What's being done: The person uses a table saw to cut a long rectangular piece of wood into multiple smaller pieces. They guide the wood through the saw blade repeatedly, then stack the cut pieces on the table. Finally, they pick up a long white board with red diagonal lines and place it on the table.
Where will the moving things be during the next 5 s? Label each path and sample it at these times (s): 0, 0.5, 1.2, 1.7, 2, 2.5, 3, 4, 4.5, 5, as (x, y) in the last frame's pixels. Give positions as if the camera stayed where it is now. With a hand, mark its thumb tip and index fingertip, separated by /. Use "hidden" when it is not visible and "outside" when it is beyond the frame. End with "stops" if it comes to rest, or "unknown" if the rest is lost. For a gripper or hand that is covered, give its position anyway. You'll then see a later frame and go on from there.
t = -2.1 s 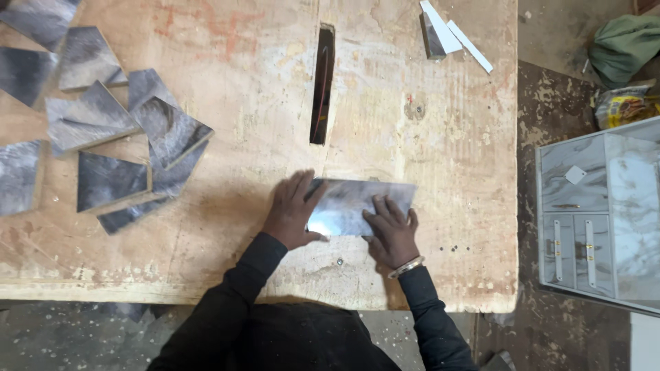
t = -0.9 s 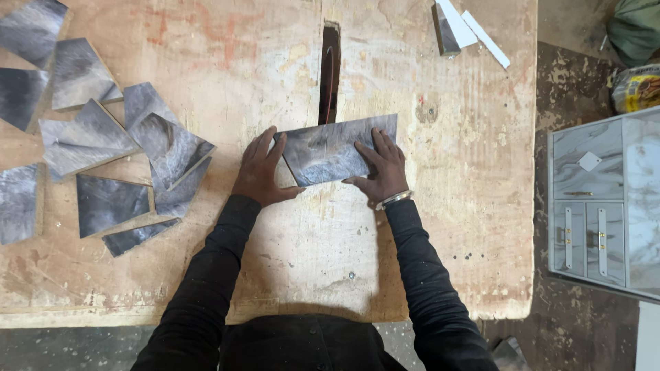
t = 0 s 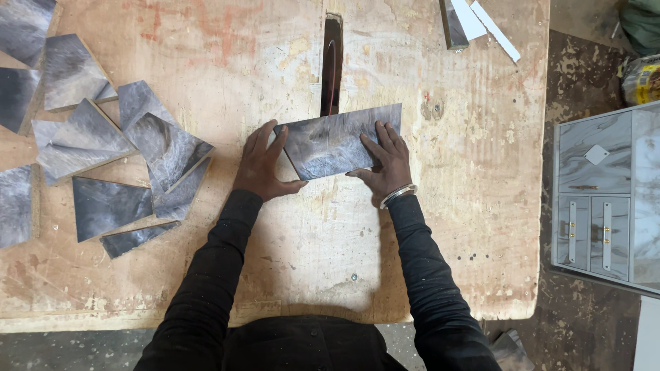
grey marbled laminate board: (339, 142) (340, 127) (342, 104) (374, 79) (392, 134) (325, 179) (327, 158) (328, 151) stops
dark marbled trapezoid piece: hidden hidden hidden (300, 71) (224, 47) (204, 45) stops
left hand: (301, 182)/(287, 126) (303, 168)/(288, 112) (306, 146)/(292, 87) (305, 113)/(282, 52) (261, 111)/(216, 69) (305, 202)/(305, 167) (304, 180)/(306, 146) (306, 175)/(308, 138) stops
right hand: (349, 178)/(362, 134) (350, 165)/(363, 123) (353, 142)/(367, 100) (355, 119)/(373, 74) (386, 167)/(396, 145) (334, 215)/(350, 182) (338, 201)/(360, 152) (340, 199)/(359, 147) stops

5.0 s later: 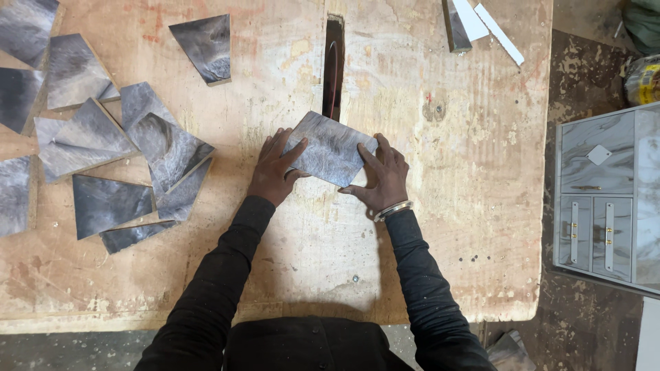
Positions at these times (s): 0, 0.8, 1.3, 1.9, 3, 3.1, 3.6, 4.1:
grey marbled laminate board: (329, 149) (331, 132) (332, 113) (370, 80) (105, 37) stops
grey marbled trapezoid piece: hidden hidden hidden (307, 75) (189, 82) stops
left hand: (307, 173)/(310, 137) (304, 153)/(312, 118) (310, 134)/(314, 96) (312, 97)/(313, 54) (185, 217)/(151, 199) (198, 232)/(169, 213) (186, 235)/(153, 214) (160, 243)/(135, 226)
right hand: (342, 197)/(360, 146) (344, 181)/(361, 130) (344, 164)/(362, 110) (356, 120)/(382, 73) (290, 226)/(302, 193) (301, 240)/(308, 214) (271, 266)/(268, 246) (402, 304)/(380, 292)

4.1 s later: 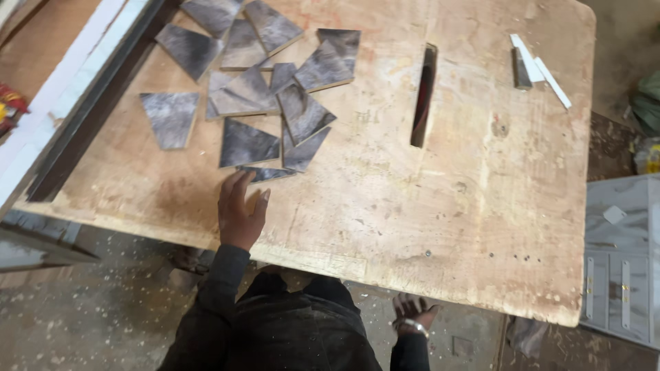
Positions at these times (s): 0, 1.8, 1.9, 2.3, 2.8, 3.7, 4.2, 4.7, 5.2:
swirl-patterned trapezoid piece: (304, 113) (304, 113) (304, 113) (304, 113) (304, 135) (310, 154) (332, 40) (285, 95) (278, 87)
grey marbled trapezoid piece: (302, 150) (302, 150) (302, 150) (302, 150) (289, 167) (294, 178) hidden hidden hidden
light marbled trapezoid piece: (169, 117) (169, 117) (169, 117) (180, 114) (183, 167) (255, 170) (263, 175) (269, 192) (238, 119)
dark marbled trapezoid piece: (246, 143) (246, 143) (246, 143) (246, 143) (246, 143) (257, 142) (257, 140) (256, 159) hidden
narrow dark marbled offcut: (264, 173) (415, 229) (500, 231) (567, 256) hidden hidden hidden hidden hidden
left hand: (265, 193)/(252, 173) (270, 202)/(256, 182) (230, 176)/(213, 157) (205, 134)/(184, 84) (181, 145)/(153, 143) (268, 175)/(223, 148) (277, 185)/(232, 124) (271, 197)/(230, 162) (230, 117)/(195, 106)
right hand: (444, 304)/(421, 293) (425, 228)/(420, 215) (531, 249)/(513, 232) (345, 151)/(357, 128) (288, 164)/(326, 137) (312, 182)/(331, 165) (323, 79)/(366, 63) (294, 143)/(314, 105) (287, 132)/(320, 105)

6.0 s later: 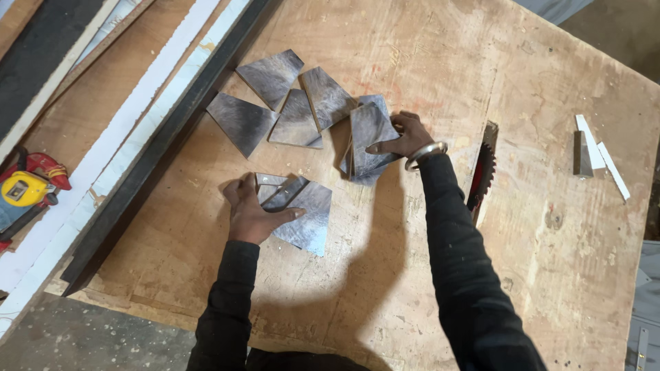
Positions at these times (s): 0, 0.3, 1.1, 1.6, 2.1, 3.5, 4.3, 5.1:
grey marbled laminate board: (327, 96) (327, 96) (327, 96) (327, 96) (319, 89) (432, 160) (373, 181) (335, 170)
swirl-patterned trapezoid piece: (371, 137) (357, 165) (344, 231) (302, 240) (302, 240) (302, 240) (302, 240) (311, 274)
grey marbled trapezoid piece: (295, 121) (295, 121) (295, 121) (295, 121) (297, 124) (396, 174) (332, 201) (309, 201)
dark marbled trapezoid piece: (242, 122) (242, 122) (242, 122) (242, 122) (252, 129) (293, 113) hidden hidden
grey marbled trapezoid piece: (271, 77) (271, 77) (271, 77) (271, 77) (271, 77) (275, 138) hidden hidden
left hand: (302, 213)/(248, 176) (302, 214)/(251, 178) (289, 198)/(275, 190) (258, 179)/(253, 179) (265, 164)/(245, 103) (299, 121)/(264, 90) (303, 175)/(299, 162) (299, 270)/(285, 241)
right hand: (364, 151)/(378, 122) (355, 177)/(380, 143) (365, 212)/(368, 187) (373, 178)/(364, 167) (299, 124)/(336, 73) (430, 175)/(430, 169) (381, 198)/(375, 189) (342, 250)/(348, 230)

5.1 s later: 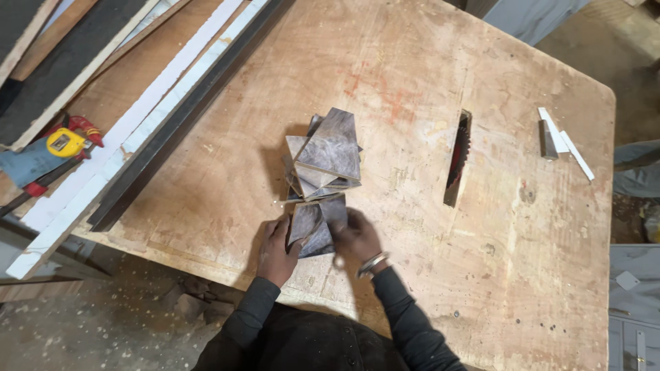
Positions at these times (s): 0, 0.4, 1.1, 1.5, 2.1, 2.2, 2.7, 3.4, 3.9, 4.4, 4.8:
swirl-patterned trapezoid piece: (310, 230) (327, 247) (336, 156) (339, 161) (324, 198) (317, 213) (244, 355) (208, 297) (178, 279) hidden hidden
left hand: (299, 243)/(285, 217) (312, 252)/(286, 232) (282, 149)/(278, 143) (300, 154)/(310, 157) (282, 205)/(295, 197) (272, 225)/(283, 212) outside (183, 315)/(176, 307) (163, 303)/(170, 289) (241, 358)/(254, 343) outside
right hand: (338, 222)/(344, 205) (344, 251)/(346, 233) (394, 140)/(374, 144) (333, 194)/(339, 157) (330, 182)/(318, 168) (318, 196)/(304, 182) (243, 334)/(224, 325) (201, 287)/(201, 281) (206, 264)/(205, 260) (270, 351)/(269, 351) outside

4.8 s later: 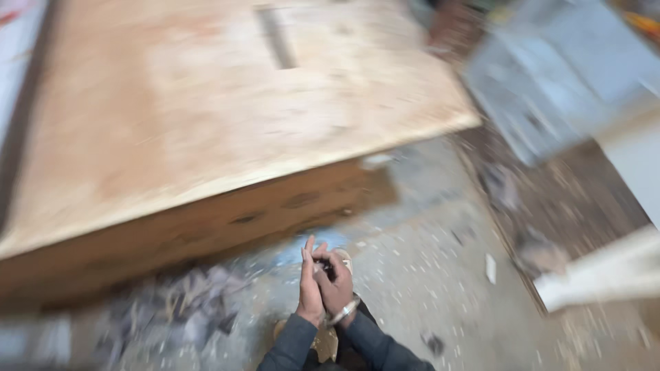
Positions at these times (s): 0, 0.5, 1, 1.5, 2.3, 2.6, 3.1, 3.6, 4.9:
long white boards with red lines: (608, 270) (608, 270) (608, 270) (608, 270) (608, 270) (607, 270) (624, 278) (656, 287) (426, 279)
left hand: (305, 253)/(313, 235) (510, 246)/(508, 231) (634, 305)/(624, 317) (644, 284)/(623, 293) (564, 295)/(553, 269) (562, 294)/(547, 270) (581, 308)/(559, 295) (610, 298)/(585, 291) outside
right hand: (316, 266)/(316, 253) (507, 251)/(512, 238) (619, 323)/(623, 320) (654, 309)/(650, 307) (587, 291)/(583, 295) (578, 282)/(580, 290) (585, 301)/(577, 317) (631, 295)/(605, 293) (436, 226)/(413, 222)

